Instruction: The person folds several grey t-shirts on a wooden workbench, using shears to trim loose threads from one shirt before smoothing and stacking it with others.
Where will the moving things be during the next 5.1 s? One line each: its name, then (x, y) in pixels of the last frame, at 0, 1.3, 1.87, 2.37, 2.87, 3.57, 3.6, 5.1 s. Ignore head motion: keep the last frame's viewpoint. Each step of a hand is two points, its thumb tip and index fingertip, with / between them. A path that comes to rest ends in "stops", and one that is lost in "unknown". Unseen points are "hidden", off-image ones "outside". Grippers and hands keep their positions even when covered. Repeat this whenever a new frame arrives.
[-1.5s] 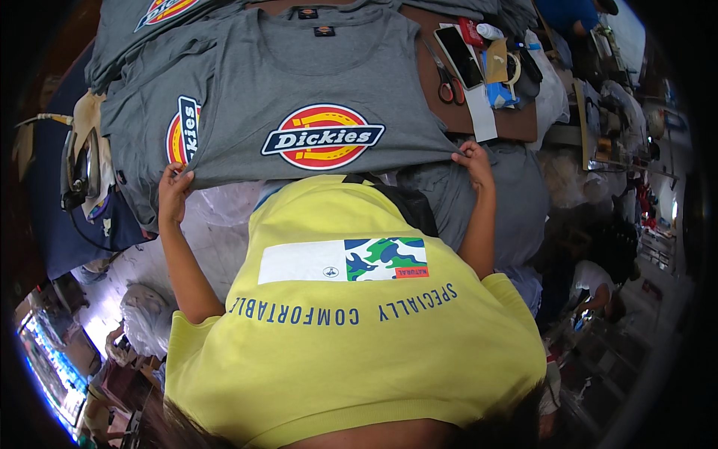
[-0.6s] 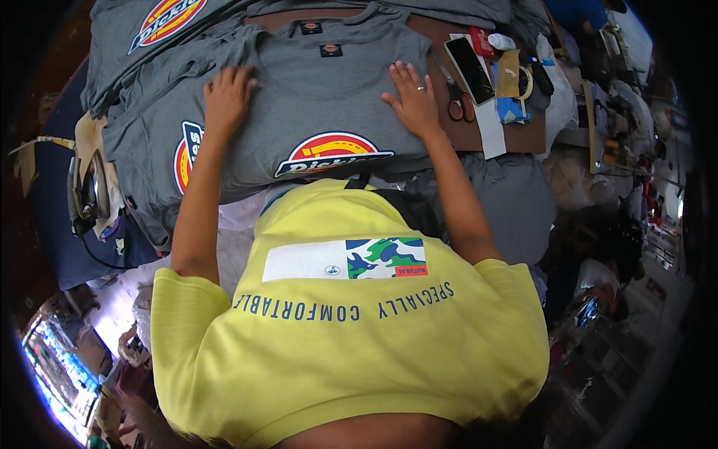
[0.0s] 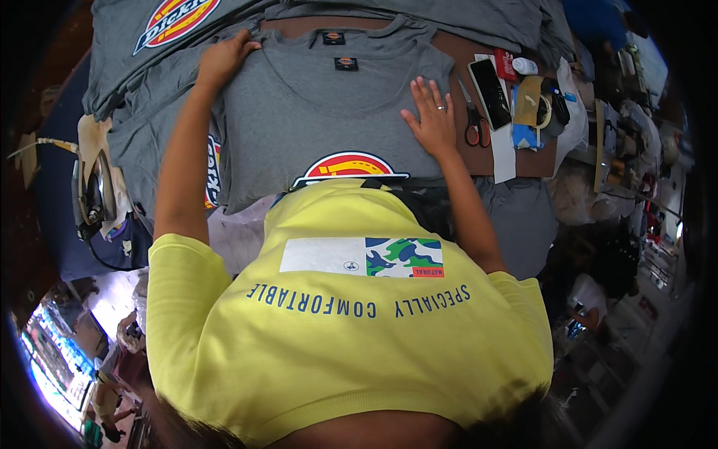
grey Dickies tank top: (346, 140) (344, 141) (344, 139) (343, 141) (346, 141) (329, 139) (328, 138) (347, 145)
left hand: (260, 43)/(246, 38) (267, 41)/(248, 39) (253, 35)/(239, 40) (260, 33)/(241, 38) (355, 86)/(354, 68) (421, 171)/(435, 133) (420, 169)/(435, 133) (224, 208)/(215, 206)
right hand: (403, 114)/(415, 85) (412, 54)/(423, 35) (424, 45)/(427, 37) (431, 37)/(435, 38) (415, 44)/(427, 40) (413, 26)/(424, 28) (411, 27)/(422, 28) (453, 187)/(459, 181)

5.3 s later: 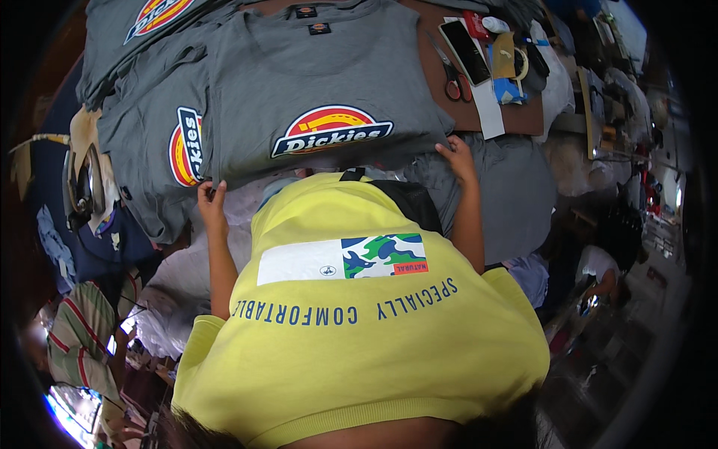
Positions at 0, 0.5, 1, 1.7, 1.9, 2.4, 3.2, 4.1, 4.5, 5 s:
grey Dickies tank top: (330, 117) (338, 133) (336, 124) (335, 122) (336, 123) (334, 118) (340, 119) (338, 118) (338, 118) (313, 117)
left hand: (226, 185)/(218, 185) (217, 199)/(206, 198) (219, 64)/(209, 55) (243, 30)/(227, 30) (237, 40)/(228, 40) (202, 47)/(193, 50) (238, 29)/(226, 29) (277, 88)/(260, 64) unknown
right hand: (436, 147)/(440, 143) (461, 155)/(466, 150) (413, 95)/(415, 79) (398, 94)/(402, 74) (412, 49)/(424, 42) (445, 19)/(446, 19) (415, 14)/(420, 13) (388, 75)/(391, 49) (390, 35)/(390, 16) (401, 18)/(407, 11)

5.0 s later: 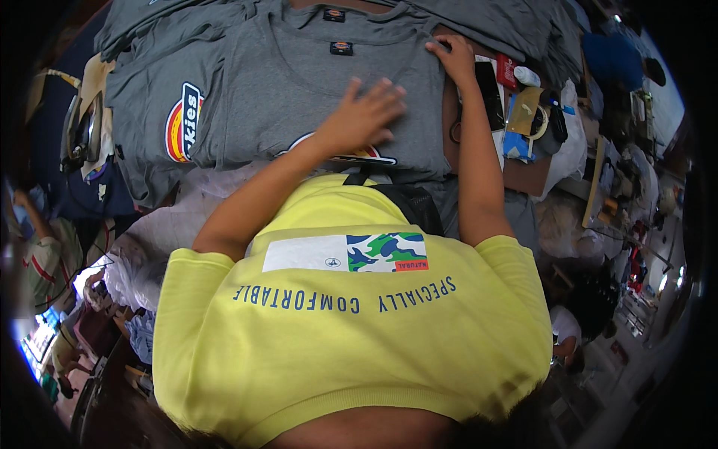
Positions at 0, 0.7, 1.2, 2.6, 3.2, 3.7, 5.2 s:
grey Dickies tank top: (314, 121) (319, 121) (336, 130) (248, 233) (77, 289) (167, 177) (167, 177)
grey Dickies tank top: (334, 19) (334, 19) (334, 19) (334, 19) (334, 19) (334, 19) (426, 203)
left hand: (385, 131)/(398, 101) (402, 155)/(420, 131) (216, 176)/(204, 169) (92, 258)/(54, 206) (111, 380)/(96, 372) (262, 234)/(253, 215) (273, 193)/(277, 164)
right hand: (431, 44)/(440, 37) (429, 31)/(440, 28) (445, 192)/(450, 182) (615, 190)/(632, 122) unknown

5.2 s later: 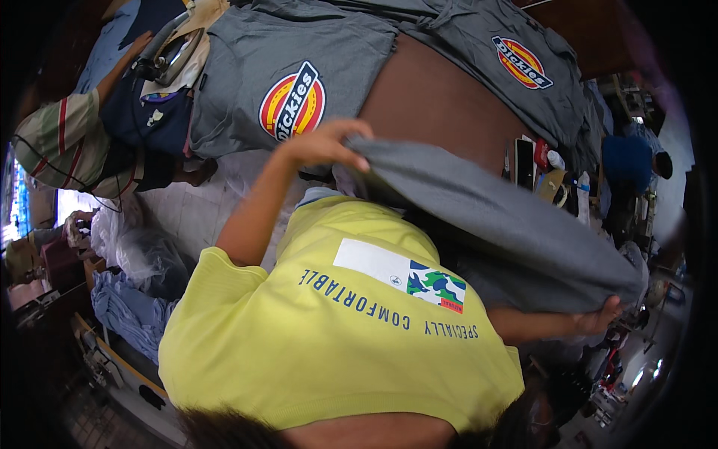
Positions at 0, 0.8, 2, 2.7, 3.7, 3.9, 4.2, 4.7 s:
grey Dickies tank top: (488, 219) (410, 107) (412, 124) (416, 131) (427, 103) stops
left hand: (364, 178)/(373, 157) outside (263, 95)/(259, 96) (259, 96)/(256, 89) (396, 161)/(408, 135) (395, 161)/(407, 134) unknown
right hand: (607, 288)/(619, 273) (525, 102)/(537, 95) (477, 220)/(482, 224) (484, 230)/(485, 226) (434, 181)/(450, 163) (441, 188)/(459, 172) (447, 190)/(469, 176) (457, 188)/(482, 183)

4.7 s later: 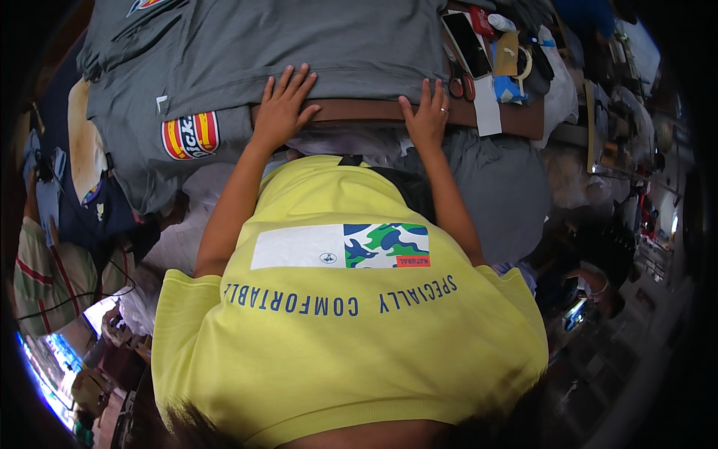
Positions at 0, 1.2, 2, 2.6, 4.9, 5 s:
grey Dickies tank top: (309, 34) (301, 29) (304, 20) outside (288, 45) (287, 50)
left hand: (317, 107)/(314, 75) (189, 98)/(180, 88) (328, 97)/(324, 80) (363, 74)/(368, 57) (180, 97)/(187, 78) (188, 108)/(193, 94)
right hand: (401, 99)/(426, 81) (411, 83)/(424, 70) (392, 140)/(388, 134) outside (351, 87)/(353, 73) (365, 89)/(366, 79)

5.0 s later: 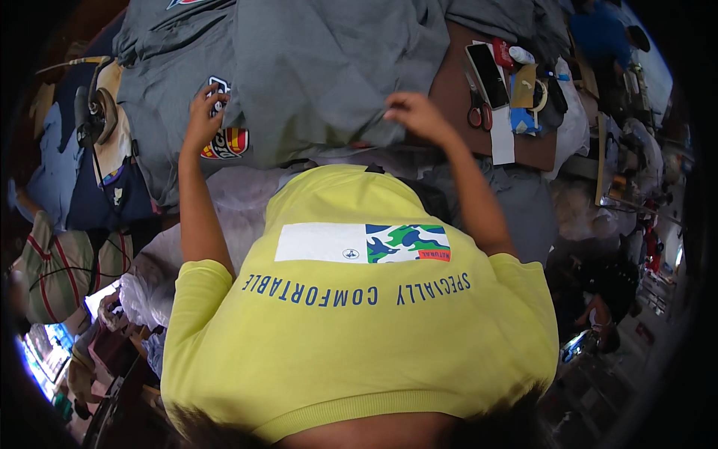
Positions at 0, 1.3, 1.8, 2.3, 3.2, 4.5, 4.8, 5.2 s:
grey Dickies tank top: (320, 65) hidden (379, 54) hidden (326, 59) (326, 59) (323, 56) (326, 100)

